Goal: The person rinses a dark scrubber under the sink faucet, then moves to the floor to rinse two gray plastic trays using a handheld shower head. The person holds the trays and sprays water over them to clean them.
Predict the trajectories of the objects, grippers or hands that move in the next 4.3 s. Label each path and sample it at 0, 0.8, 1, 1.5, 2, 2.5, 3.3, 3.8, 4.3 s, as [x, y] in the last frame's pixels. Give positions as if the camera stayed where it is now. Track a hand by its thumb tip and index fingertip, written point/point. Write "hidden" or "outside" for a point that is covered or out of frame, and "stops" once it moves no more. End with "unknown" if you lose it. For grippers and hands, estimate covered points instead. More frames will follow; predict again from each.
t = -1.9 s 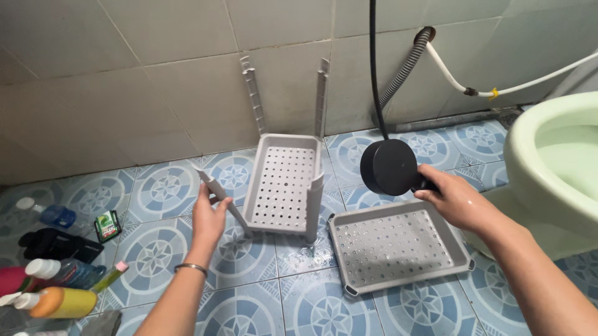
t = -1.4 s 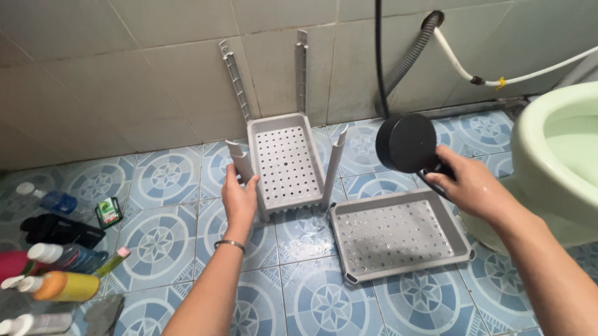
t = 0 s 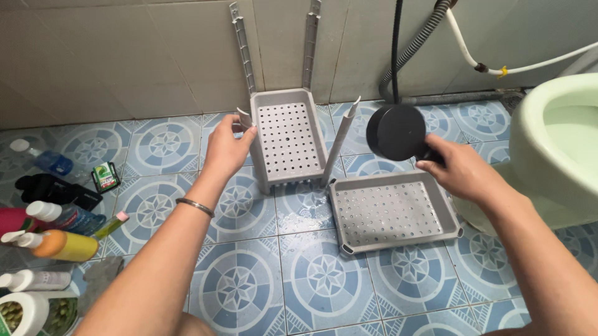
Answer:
black handheld shower head: [398, 133] [416, 122] [417, 120] [412, 120] [372, 157] [352, 166] [350, 166] [343, 166] [350, 161]
right hand: [420, 165]/[423, 144] [430, 159]/[432, 135] [429, 158]/[432, 135] [424, 160]/[430, 140] [394, 184]/[400, 167] [377, 193]/[379, 173] [374, 192]/[375, 171] [368, 192]/[371, 173] [374, 187]/[376, 165]

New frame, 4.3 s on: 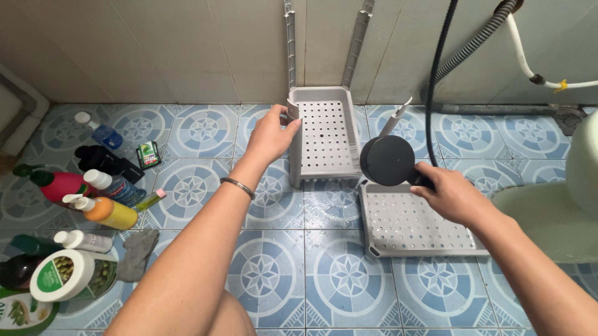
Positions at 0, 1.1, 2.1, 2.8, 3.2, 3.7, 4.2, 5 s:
black handheld shower head: [389, 161] [390, 160] [383, 162] [388, 162] [373, 160] [366, 160] [394, 151] [382, 156]
right hand: [412, 190]/[416, 169] [412, 189]/[417, 168] [407, 191]/[411, 168] [411, 191]/[416, 169] [395, 189]/[401, 168] [390, 187]/[395, 168] [415, 181]/[422, 164] [404, 186]/[410, 167]

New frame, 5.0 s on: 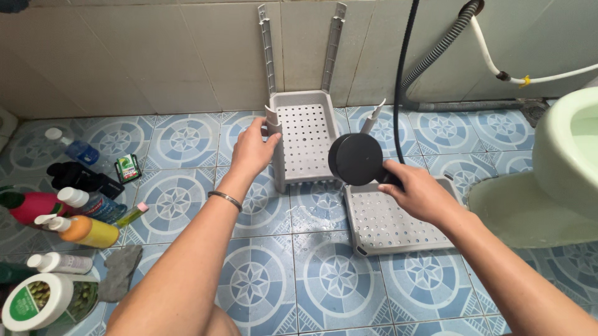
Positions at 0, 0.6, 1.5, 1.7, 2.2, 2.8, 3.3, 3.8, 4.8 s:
gray perforated tray with four legs: [304, 139] [304, 139] [308, 134] [310, 134] [307, 141] [307, 130] [312, 134] [326, 128] [329, 122]
black handheld shower head: [357, 160] [385, 159] [416, 136] [414, 143] [422, 154] [451, 147] [465, 141] [481, 112] [473, 78]
left hand: [278, 136]/[268, 123] [278, 136]/[267, 124] [280, 149]/[272, 129] [277, 160]/[277, 140] [286, 174]/[279, 160] [341, 152]/[329, 149] [369, 140]/[357, 143] [387, 105]/[377, 93] [398, 85]/[394, 67]
right hand: [379, 187]/[384, 169] [406, 187]/[411, 165] [433, 170]/[440, 155] [432, 177]/[439, 163] [437, 186]/[444, 177] [460, 180]/[471, 172] [474, 173]/[483, 159] [489, 152]/[496, 135] [478, 123]/[488, 105]

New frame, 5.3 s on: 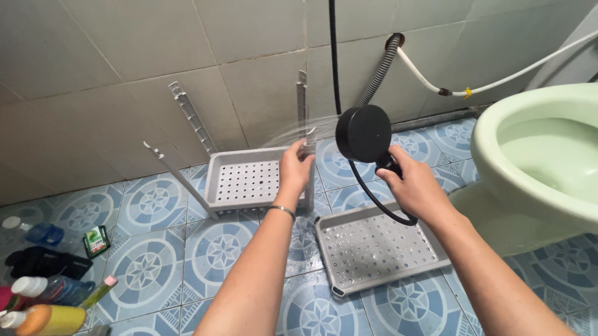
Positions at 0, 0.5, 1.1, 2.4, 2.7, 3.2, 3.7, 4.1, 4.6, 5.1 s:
black handheld shower head: [364, 134] [354, 146] [366, 137] [371, 165] [355, 181] [356, 179] [356, 191] [353, 193] [356, 188] [356, 186]
left hand: [312, 157]/[304, 140] [311, 153]/[303, 149] [311, 147]/[310, 125] [305, 167]/[304, 148] [304, 168]/[305, 147] [305, 172]/[306, 148] [307, 173]/[309, 150] [304, 164]/[304, 158] [305, 165]/[305, 152] [306, 159]/[309, 150]
right hand: [379, 171]/[384, 156] [373, 180]/[376, 164] [383, 173]/[388, 157] [387, 197]/[391, 179] [375, 207]/[379, 191] [375, 207]/[381, 192] [376, 215]/[379, 200] [376, 215]/[379, 199] [379, 212]/[381, 192] [380, 210]/[383, 190]

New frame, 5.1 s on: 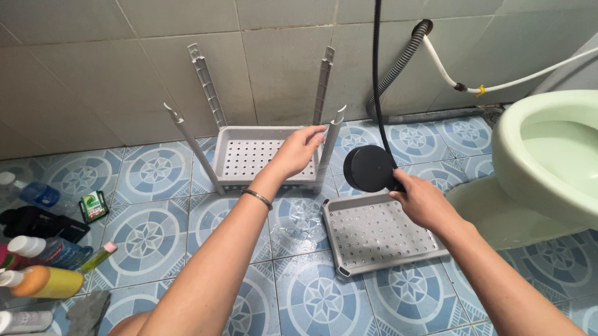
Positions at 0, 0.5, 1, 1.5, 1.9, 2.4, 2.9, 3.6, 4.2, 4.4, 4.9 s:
black handheld shower head: [370, 169] [373, 159] [371, 169] [369, 168] [374, 154] [399, 128] [398, 129] [373, 162] [364, 172] [367, 165] [376, 148]
left hand: [323, 136]/[325, 127] [316, 130]/[323, 124] [313, 137]/[310, 117] [322, 147]/[327, 120] [316, 150]/[324, 118] [325, 153]/[327, 123] [333, 160]/[333, 131] [334, 165]/[334, 137] [333, 163]/[333, 136] [327, 164]/[326, 139] [326, 161]/[313, 122]
right hand: [392, 194]/[396, 175] [394, 187]/[397, 172] [393, 193]/[397, 177] [390, 192]/[394, 176] [394, 181]/[399, 168] [407, 162]/[416, 145] [406, 163]/[415, 147] [393, 188]/[396, 175] [391, 198]/[389, 177] [394, 194]/[392, 174] [399, 183]/[399, 159]

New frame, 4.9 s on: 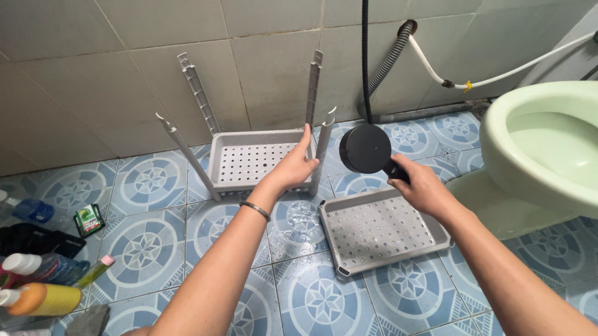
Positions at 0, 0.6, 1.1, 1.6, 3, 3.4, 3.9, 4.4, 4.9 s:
gray perforated tray with four legs: [263, 162] [263, 162] [263, 162] [263, 162] [266, 155] [275, 151] [264, 156] stops
black handheld shower head: [366, 149] [385, 121] [384, 139] [369, 173] [392, 140] [392, 141] [341, 137] [313, 154] [291, 147]
left hand: [317, 163]/[304, 125] [318, 161]/[315, 134] [325, 159]/[321, 128] [321, 157]/[324, 136] [210, 147]/[191, 140] [220, 148]/[207, 133] [243, 158]/[238, 159] [275, 146]/[280, 153] [211, 158]/[215, 156]
right hand: [389, 183]/[389, 159] [396, 162]/[400, 141] [396, 176]/[400, 154] [388, 201]/[389, 181] [405, 177]/[411, 158] [402, 177]/[411, 160] [356, 173]/[360, 154] [332, 188]/[337, 169] [311, 183]/[318, 162]

